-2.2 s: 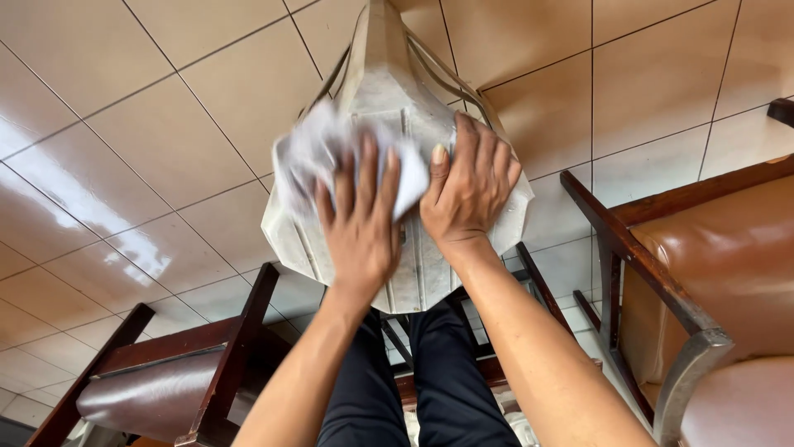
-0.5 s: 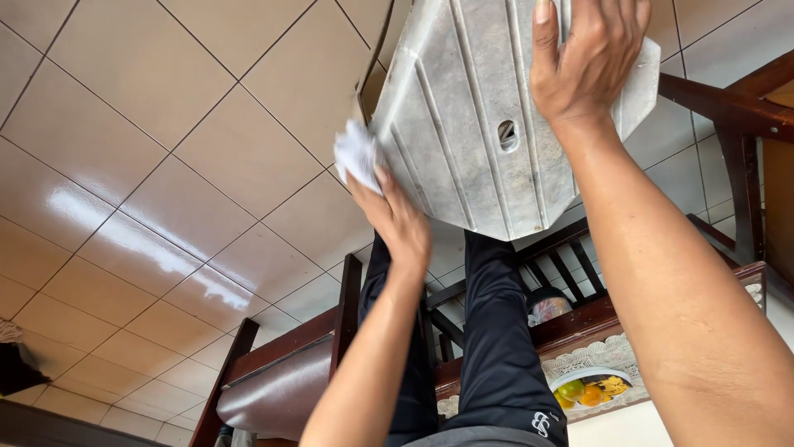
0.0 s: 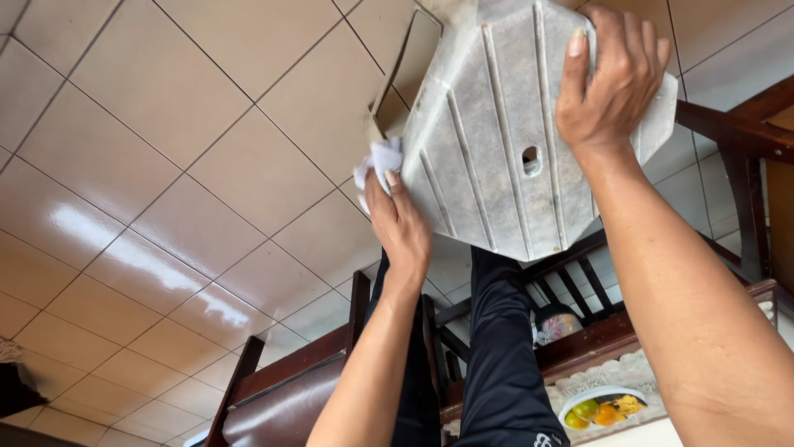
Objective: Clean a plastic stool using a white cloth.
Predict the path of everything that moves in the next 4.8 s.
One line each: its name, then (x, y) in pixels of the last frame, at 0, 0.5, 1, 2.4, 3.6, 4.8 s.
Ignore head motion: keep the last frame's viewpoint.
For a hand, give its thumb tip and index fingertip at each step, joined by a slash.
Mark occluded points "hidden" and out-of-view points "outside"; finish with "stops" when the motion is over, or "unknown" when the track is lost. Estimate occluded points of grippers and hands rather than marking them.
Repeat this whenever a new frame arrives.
white plastic stool: (521, 130) (524, 133) (569, 121) (609, 102) (602, 118) (590, 133)
white cloth: (381, 164) (434, 120) (528, 228) outside (587, 215) (706, 191)
left hand: (380, 175)/(370, 155) (408, 139)/(427, 124) (473, 223)/(488, 189) (504, 105)/(466, 60) (539, 115)/(487, 69) (514, 111)/(474, 64)
right hand: (578, 45)/(581, 10) (580, 46)/(588, 24) (509, 287)/(515, 213) outside (591, 218)/(589, 198) (765, 230)/(757, 201)

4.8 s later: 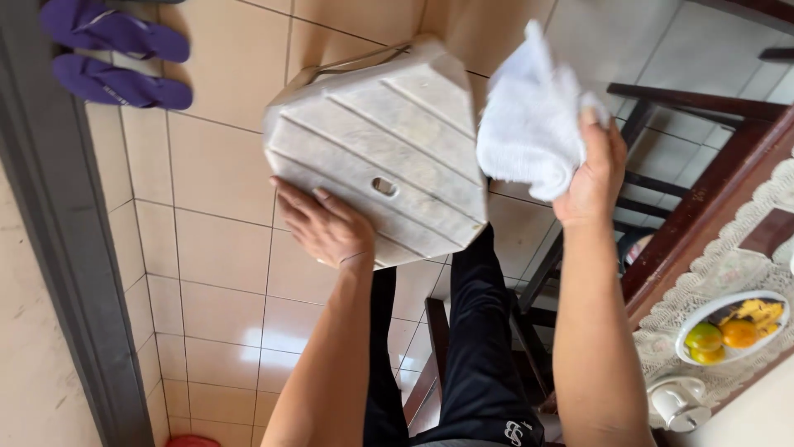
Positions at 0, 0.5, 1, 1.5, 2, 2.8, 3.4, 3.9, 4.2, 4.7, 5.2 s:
white plastic stool: (378, 161) (380, 167) (374, 172) (259, 283) (149, 323) (71, 259) (70, 248) (77, 250) (80, 243) (87, 237) (87, 237)
white cloth: (531, 122) (486, 152) (465, 168) (300, 258) (108, 294) outside outside outside outside outside outside
left hand: (314, 188)/(267, 182) (299, 197)/(250, 189) (276, 203)/(285, 200) (184, 340)/(210, 329) (103, 383)/(142, 377) (20, 336)/(82, 311) (12, 329)/(79, 304) (19, 322)/(87, 308) (18, 319)/(86, 305) (67, 366)/(76, 363) outside/(167, 420)
right hand: (602, 123)/(591, 95) (443, 151)/(469, 126) (424, 166)/(443, 136) (279, 285)/(293, 237) (100, 327)/(107, 276) outside/(12, 196) outside/(3, 189) (2, 226)/outside outside (31, 300)/(6, 271) outside

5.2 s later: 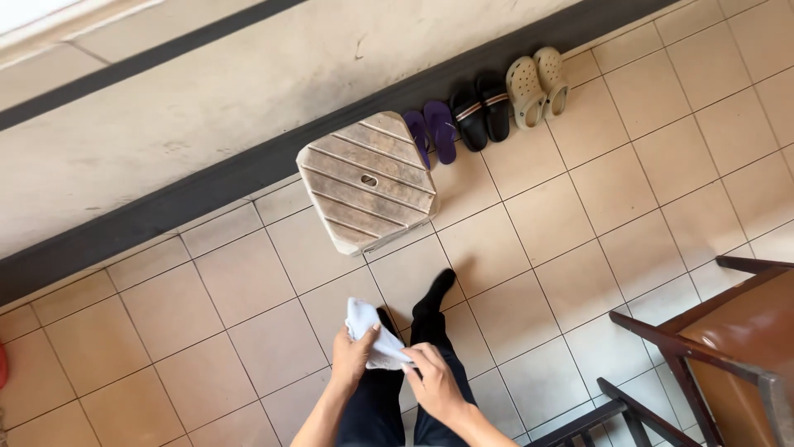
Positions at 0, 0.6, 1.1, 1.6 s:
white cloth: (375, 335) (446, 441) outside outside
left hand: (372, 323)/(365, 319) outside outside outside
right hand: (403, 373)/(402, 350) outside/(472, 389) outside outside

